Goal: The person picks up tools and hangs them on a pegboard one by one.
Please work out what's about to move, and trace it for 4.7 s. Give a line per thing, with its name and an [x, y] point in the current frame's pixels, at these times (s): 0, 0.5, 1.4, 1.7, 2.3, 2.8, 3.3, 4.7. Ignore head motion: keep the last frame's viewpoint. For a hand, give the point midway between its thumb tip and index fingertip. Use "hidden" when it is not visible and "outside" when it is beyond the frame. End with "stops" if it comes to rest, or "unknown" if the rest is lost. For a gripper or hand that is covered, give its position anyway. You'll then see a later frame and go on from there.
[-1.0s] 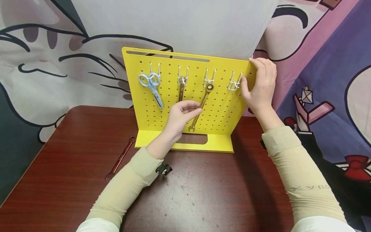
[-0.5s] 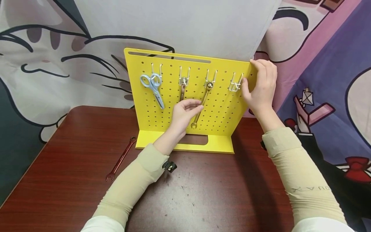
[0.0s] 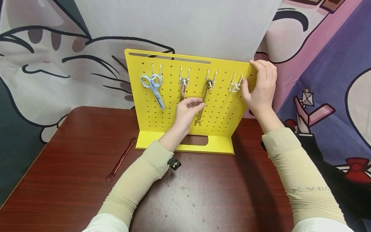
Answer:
red combination wrench: [121, 160] [121, 160] [121, 160] [121, 160] [121, 160] [122, 160] [121, 158] [127, 147]
left hand: [204, 102] [200, 106] [156, 145] [139, 150] [124, 155] [122, 157] [121, 156] [128, 146]

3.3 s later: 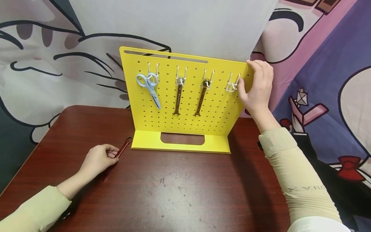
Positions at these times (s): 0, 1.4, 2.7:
red combination wrench: [117, 159] [123, 147] hidden
left hand: [116, 157] [124, 146] unknown

